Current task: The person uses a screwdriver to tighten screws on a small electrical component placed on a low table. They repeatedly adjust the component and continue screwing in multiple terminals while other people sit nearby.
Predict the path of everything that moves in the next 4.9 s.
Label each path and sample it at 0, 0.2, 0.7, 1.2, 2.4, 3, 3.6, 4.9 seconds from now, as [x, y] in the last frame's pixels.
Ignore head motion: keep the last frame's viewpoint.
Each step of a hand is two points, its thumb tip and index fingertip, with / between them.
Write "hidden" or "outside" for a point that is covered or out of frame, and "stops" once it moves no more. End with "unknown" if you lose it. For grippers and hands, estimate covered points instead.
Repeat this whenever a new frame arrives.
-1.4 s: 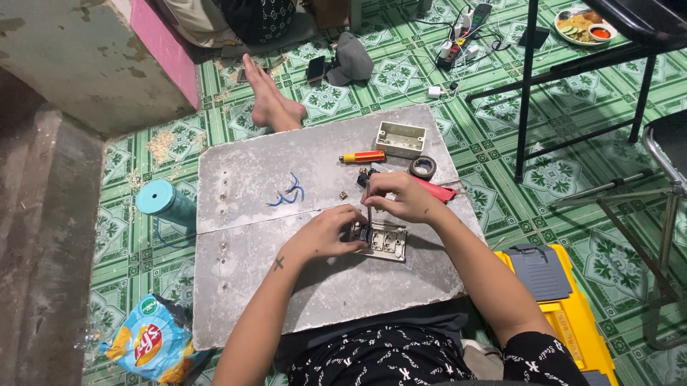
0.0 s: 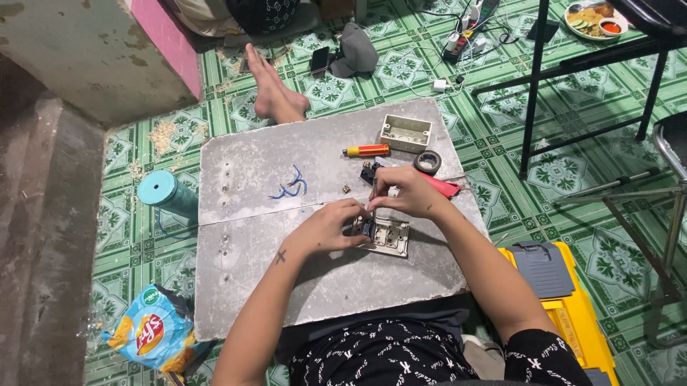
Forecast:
right hand: [365, 207]/[383, 200] [367, 207]/[385, 200] [372, 192]/[386, 195] [371, 191]/[382, 198] [367, 199]/[378, 204] [374, 194]/[360, 185] [375, 203]/[377, 207] [373, 206]/[380, 206]

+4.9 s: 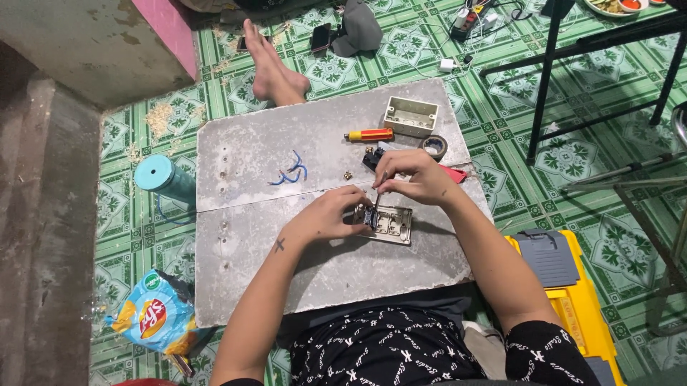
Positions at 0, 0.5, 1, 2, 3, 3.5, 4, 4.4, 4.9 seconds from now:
right hand: [375, 189]/[383, 190] [375, 194]/[384, 188] [380, 179]/[368, 184] [374, 192]/[385, 191] [380, 180]/[383, 187] stops

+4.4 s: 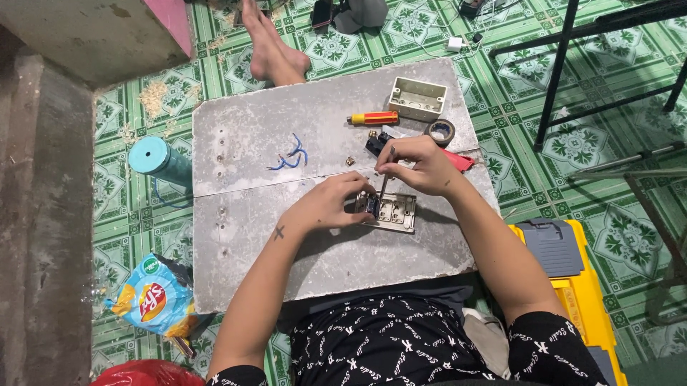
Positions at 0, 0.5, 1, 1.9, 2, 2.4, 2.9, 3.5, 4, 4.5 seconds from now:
right hand: [378, 165]/[384, 174] [380, 165]/[381, 170] [381, 159]/[378, 165] [383, 161]/[373, 147] [383, 161]/[373, 147] [384, 159]/[384, 169] stops

